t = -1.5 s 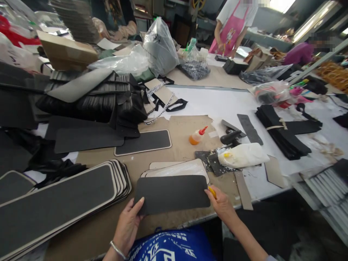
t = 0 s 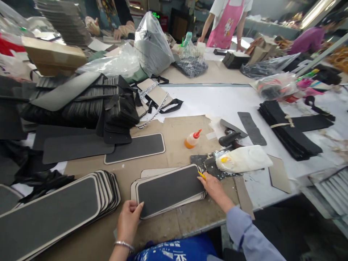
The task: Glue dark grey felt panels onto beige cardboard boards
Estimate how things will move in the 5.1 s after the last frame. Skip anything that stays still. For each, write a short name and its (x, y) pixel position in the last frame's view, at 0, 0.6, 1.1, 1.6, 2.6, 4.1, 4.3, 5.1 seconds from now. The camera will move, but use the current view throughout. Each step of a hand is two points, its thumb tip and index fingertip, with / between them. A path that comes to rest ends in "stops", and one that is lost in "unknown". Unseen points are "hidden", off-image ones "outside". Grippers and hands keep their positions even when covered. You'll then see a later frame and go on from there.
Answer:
yellow-handled glue brush: (202, 175) (202, 178) (199, 180) (200, 178) (200, 179) (201, 180) (201, 181) (152, 186)
dark grey felt panel: (170, 190) (169, 190) (165, 192) (168, 190) (165, 192) (168, 192) (167, 192) (162, 189)
beige cardboard board: (170, 190) (170, 190) (170, 190) (170, 190) (170, 190) (166, 194) (166, 194) (159, 192)
left hand: (144, 202)/(138, 207) (134, 201)/(132, 205) (134, 201)/(131, 210) (132, 201)/(133, 205) (136, 202)/(134, 208) (133, 204)/(129, 212) (133, 203)/(130, 212) (109, 215)/(108, 225)
right hand: (200, 178)/(202, 179) (197, 180)/(199, 183) (195, 181)/(197, 182) (196, 180)/(197, 183) (196, 181)/(198, 182) (196, 183)/(199, 187) (196, 183)/(198, 187) unknown

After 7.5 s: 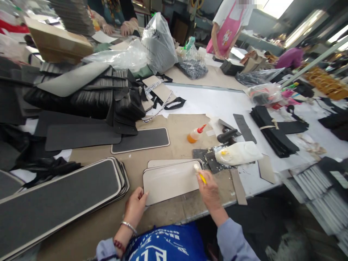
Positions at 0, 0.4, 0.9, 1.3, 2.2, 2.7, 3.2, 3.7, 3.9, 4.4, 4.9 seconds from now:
yellow-handled glue brush: (201, 175) (243, 168) (230, 158) (232, 164) (158, 175) (204, 166) (186, 180) (186, 193) (169, 201) (165, 190) (159, 180)
beige cardboard board: (171, 182) (179, 180) (179, 176) (174, 176) (169, 179) stops
right hand: (197, 177)/(196, 173) (237, 168)/(235, 165) (228, 160)/(225, 158) (230, 166)/(227, 162) (159, 173)/(159, 173) (203, 164)/(202, 163) (189, 180)/(186, 176) (186, 196)/(182, 188) (168, 204)/(163, 197) (166, 192)/(164, 188) (160, 179)/(159, 178)

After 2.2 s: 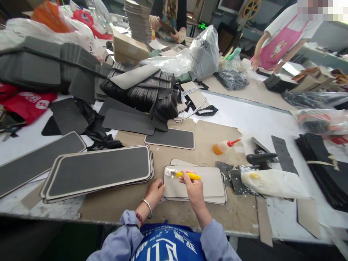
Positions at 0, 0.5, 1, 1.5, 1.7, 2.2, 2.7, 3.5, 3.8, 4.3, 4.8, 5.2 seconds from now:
yellow-handled glue brush: (183, 175) (230, 182) (210, 190) (207, 203) (190, 202) (187, 191) (183, 179) (233, 194) (188, 199) (225, 209) (236, 201) (226, 188)
left hand: (165, 185)/(163, 189) (166, 185)/(164, 190) (168, 186)/(164, 190) (168, 188)/(164, 191) (166, 189)/(164, 190) (164, 189)/(164, 190) (165, 189)/(163, 190) (167, 190)/(163, 190) (166, 190)/(163, 190) (165, 190)/(163, 190) (167, 192)/(165, 192) (167, 193)/(167, 192)
right hand: (186, 173)/(184, 173) (230, 179)/(228, 179) (213, 190)/(210, 185) (206, 205)/(204, 195) (189, 205)/(185, 196) (188, 193)/(186, 188) (185, 179)/(183, 177) (230, 193)/(228, 189) (189, 200)/(185, 193) (221, 210)/(220, 203) (232, 202)/(230, 195) (225, 189)/(221, 183)

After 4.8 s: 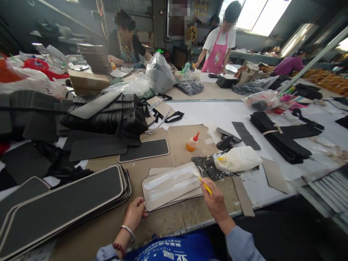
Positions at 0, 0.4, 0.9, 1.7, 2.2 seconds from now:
yellow-handled glue brush: (205, 185) (196, 177) (167, 199) (203, 179) (175, 199)
right hand: (202, 188)/(199, 182) (196, 179)/(191, 174) (166, 198)/(160, 195) (202, 179)/(200, 177) (176, 199)/(172, 198)

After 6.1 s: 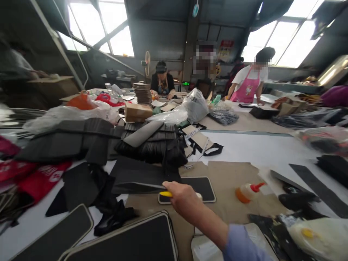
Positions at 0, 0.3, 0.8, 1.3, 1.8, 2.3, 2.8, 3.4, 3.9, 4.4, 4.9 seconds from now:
yellow-handled glue brush: (170, 194) (266, 244) outside outside (279, 259) (278, 259) outside (281, 251) (265, 230) outside outside
dark grey felt panel: (139, 186) (186, 219) outside outside (231, 260) (232, 258) (231, 256) outside (233, 260) outside outside
right hand: (170, 194)/(162, 186) (246, 239)/(244, 250) outside outside outside outside outside (277, 254)/(279, 256) (262, 233)/(263, 233) outside outside

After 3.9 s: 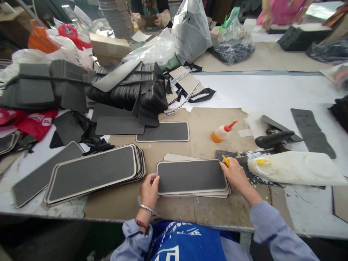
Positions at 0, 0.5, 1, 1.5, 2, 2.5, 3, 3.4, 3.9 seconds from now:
yellow-handled glue brush: (226, 161) (236, 183) (231, 180) (229, 179) (230, 179) (229, 178) (228, 179) (229, 180) (254, 205)
beige cardboard board: (191, 177) (191, 177) (191, 177) (191, 177) (191, 177) (191, 177) (189, 180) (190, 180) (209, 199)
dark grey felt panel: (191, 176) (190, 181) (189, 180) (188, 179) (192, 178) (191, 178) (189, 179) (190, 179) (205, 203)
left hand: (160, 176)/(159, 176) (160, 176)/(158, 175) (159, 175)/(157, 174) (159, 174)/(157, 174) (163, 177)/(160, 176) (161, 177)/(159, 177) (162, 178)/(159, 177) (161, 177)/(158, 176) (158, 220)/(165, 217)
right hand: (222, 163)/(224, 163) (228, 185)/(228, 191) (223, 182)/(226, 185) (222, 184)/(225, 184) (222, 183)/(226, 184) (222, 183)/(226, 184) (223, 183)/(225, 183) (223, 183)/(227, 184) (240, 195)/(245, 201)

